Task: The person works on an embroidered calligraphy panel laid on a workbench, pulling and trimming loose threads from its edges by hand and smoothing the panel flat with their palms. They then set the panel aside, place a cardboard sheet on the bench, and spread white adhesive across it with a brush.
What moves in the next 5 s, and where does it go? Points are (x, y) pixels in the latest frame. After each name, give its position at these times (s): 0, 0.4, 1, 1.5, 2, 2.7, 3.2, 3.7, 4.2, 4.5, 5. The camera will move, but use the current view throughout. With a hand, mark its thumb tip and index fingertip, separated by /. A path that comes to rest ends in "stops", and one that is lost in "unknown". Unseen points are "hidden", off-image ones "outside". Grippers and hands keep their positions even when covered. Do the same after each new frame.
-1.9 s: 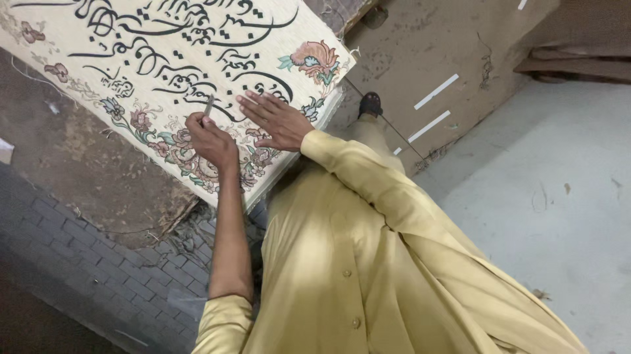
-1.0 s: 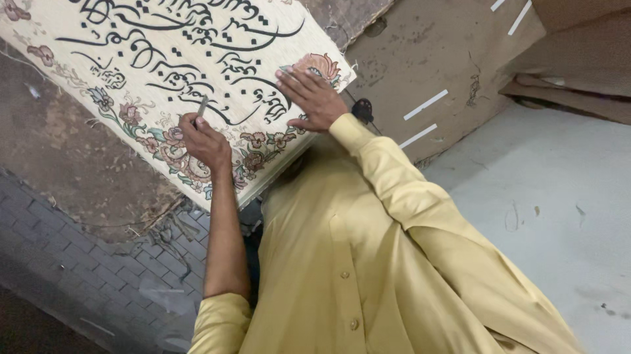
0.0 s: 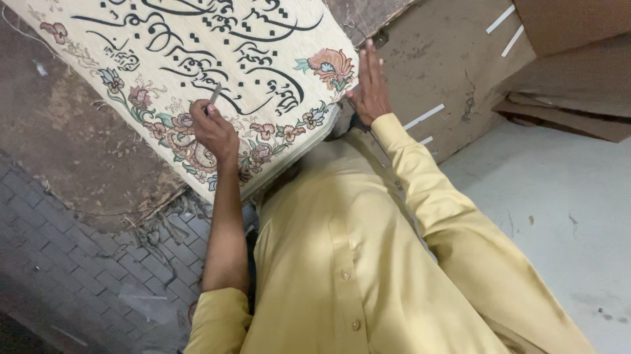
embroidered calligraphy panel: (195, 51) (195, 52) (202, 51) (204, 56) (201, 64) (202, 60) (200, 61) (203, 72) (199, 76) stops
small metal blade: (214, 96) (249, 101) (320, 114) (320, 116) (319, 117) (319, 119) (294, 134) (275, 126) (291, 141) (286, 144) (277, 148)
left hand: (208, 103)/(206, 101) (240, 106)/(243, 104) (305, 120)/(317, 110) (307, 124)/(314, 113) (316, 121)/(319, 119) (306, 127)/(308, 127) (284, 142)/(289, 134) (261, 139)/(267, 129) (282, 150)/(286, 143) (289, 146)/(292, 142) (267, 160)/(270, 156)
right hand: (340, 83)/(365, 38) (309, 107)/(310, 102) (315, 115)/(324, 111) (317, 116)/(321, 110) (323, 120)/(325, 109) (321, 117)/(324, 113) (323, 117)/(326, 115) (295, 136)/(311, 113) (291, 140)/(295, 136) (294, 140)/(295, 132) (294, 141)/(297, 138)

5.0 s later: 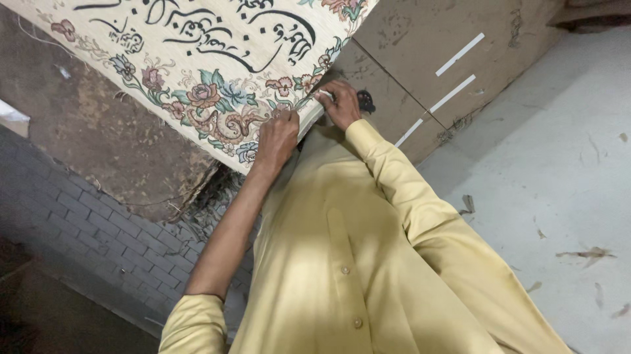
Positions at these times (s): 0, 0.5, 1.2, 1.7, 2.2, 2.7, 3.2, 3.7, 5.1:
embroidered calligraphy panel: (202, 37) (202, 41) (213, 64) (213, 59) (212, 61) (213, 56) (220, 60) (223, 62) (229, 98)
small metal blade: (299, 105) (277, 128) (283, 128) (282, 131) (281, 134) (279, 136) (275, 142) (249, 162) hidden
cream fabric edge strip: (312, 112) (305, 120) (291, 142) (292, 141) (293, 144) (288, 146) (288, 146) (276, 161) (274, 163)
left hand: (290, 120)/(293, 116) (270, 142)/(280, 131) (281, 137)/(283, 133) (278, 139)/(281, 137) (282, 138)/(284, 137) (274, 146)/(275, 145) (266, 157)/(269, 154) (241, 169)/(245, 159) (262, 163)/(263, 161)
right hand: (315, 93)/(318, 90) (317, 94)/(322, 88) (287, 130)/(287, 126) (289, 132)/(286, 124) (293, 132)/(294, 128) (293, 133)/(296, 130) (295, 131)/(300, 129) (286, 141)/(294, 128) (275, 157)/(273, 117)

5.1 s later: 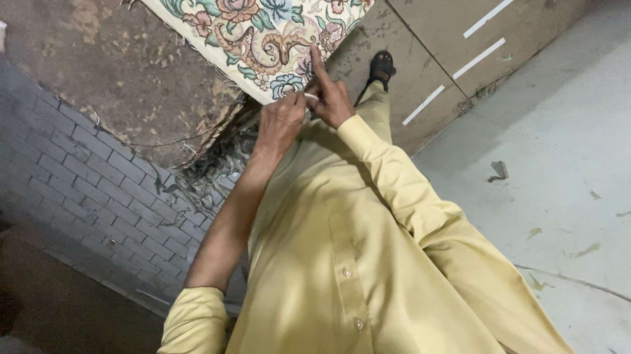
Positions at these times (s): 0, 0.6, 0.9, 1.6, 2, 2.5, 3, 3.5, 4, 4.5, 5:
embroidered calligraphy panel: (261, 20) (262, 16) (260, 15) (256, 15) (256, 29) (251, 27) (248, 22) outside outside outside outside
small metal blade: hidden hidden hidden (285, 111) (279, 117) (283, 112) (231, 141) (175, 173) (114, 87) (120, 86) (126, 85)
cream fabric edge strip: (309, 106) (305, 111) (302, 112) (298, 109) (293, 114) (294, 115) (297, 113) (322, 118) (214, 181) hidden hidden
left hand: (295, 105)/(297, 103) (288, 108)/(292, 105) (282, 113)/(287, 109) (272, 128)/(283, 112) (268, 132)/(277, 119) (280, 123)/(284, 109) (278, 126)/(281, 117) (176, 176)/(172, 167) (119, 96)/(111, 81) outside (309, 74)/(258, 69)
right hand: (309, 100)/(316, 45) (307, 102)/(315, 44) (307, 102)/(314, 43) (309, 106)/(315, 52) (291, 115)/(301, 59) (290, 114)/(299, 55) (297, 113)/(296, 51) (280, 153)/(262, 139) (243, 172)/(230, 169) outside outside

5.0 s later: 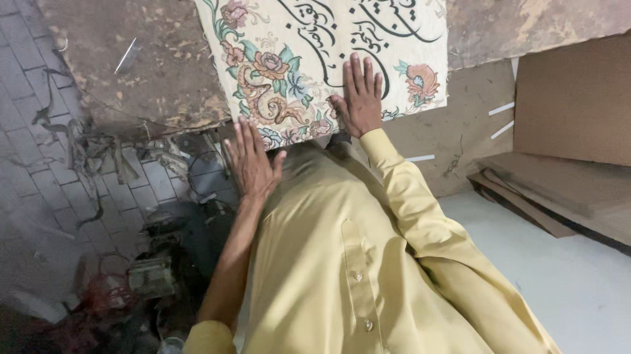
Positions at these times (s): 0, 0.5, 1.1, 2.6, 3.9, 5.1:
embroidered calligraphy panel: (325, 44) (334, 40) (334, 24) (341, 13) (332, 6) (337, 2)
left hand: (286, 147)/(250, 118) (294, 102)/(271, 74) (293, 102)/(267, 74) (292, 101)/(267, 73) (301, 101)/(270, 68) (215, 118)/(216, 85)
right hand: (331, 95)/(349, 62) (324, 125)/(336, 88) (331, 94)/(348, 55) (349, 78)/(370, 33) (476, 92)/(487, 92) (467, 87)/(466, 55)

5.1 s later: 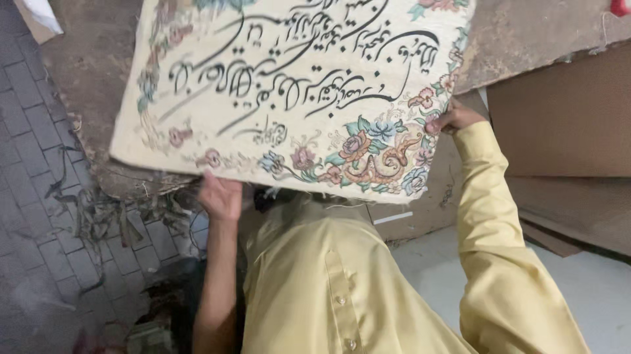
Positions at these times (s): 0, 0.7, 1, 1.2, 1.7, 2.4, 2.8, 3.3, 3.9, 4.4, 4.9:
embroidered calligraphy panel: (296, 74) (287, 83) (287, 78) (282, 78) (287, 74) (294, 87) (281, 97) (290, 80) (286, 86) (295, 81) (321, 71)
small metal blade: (125, 130) (125, 130) (125, 130) (125, 130) (125, 130) hidden hidden (216, 117) (230, 123) (357, 114) (381, 111)
left hand: (207, 174)/(208, 147) (275, 197)/(267, 199) (282, 119)/(249, 105) (280, 122)/(247, 109) (281, 121)/(247, 107) (130, 129)/(121, 128) (102, 123)/(96, 126) (208, 126)/(210, 111) (233, 128)/(233, 122) (361, 112)/(359, 111) (384, 108)/(385, 108)
right hand: (431, 124)/(425, 99) (341, 93)/(347, 56) (311, 88)/(318, 50) (347, 61)/(365, 22) (366, 76)/(385, 41) (432, 119)/(434, 117) (431, 124)/(433, 121) (430, 114)/(431, 110) (430, 119)/(430, 115) (424, 119)/(422, 116) (400, 123)/(415, 100)

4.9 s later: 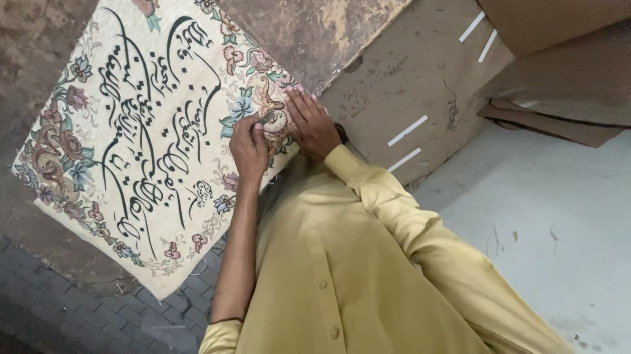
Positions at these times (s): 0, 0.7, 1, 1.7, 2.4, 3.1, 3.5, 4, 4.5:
embroidered calligraphy panel: (158, 138) (168, 124) (172, 117) (188, 109) (189, 111) (191, 113) (188, 115) (175, 115) (173, 120)
small metal blade: (266, 118) (313, 104) (326, 103) (328, 104) hidden hidden hidden (311, 115) (310, 120)
left hand: (256, 125)/(258, 122) (307, 114)/(309, 106) (317, 113)/(318, 105) (319, 109)/(321, 106) (326, 104)/(328, 103) (324, 108)/(324, 109) (318, 114)/(319, 116) (295, 128)/(302, 117) (296, 131)/(302, 120)
right hand: (286, 127)/(286, 96) (317, 102)/(315, 101) (319, 105)/(320, 101) (325, 106)/(327, 100) (327, 108)/(330, 97) (328, 103)/(329, 97) (327, 103)/(330, 100) (327, 107)/(330, 92) (305, 122)/(313, 101)

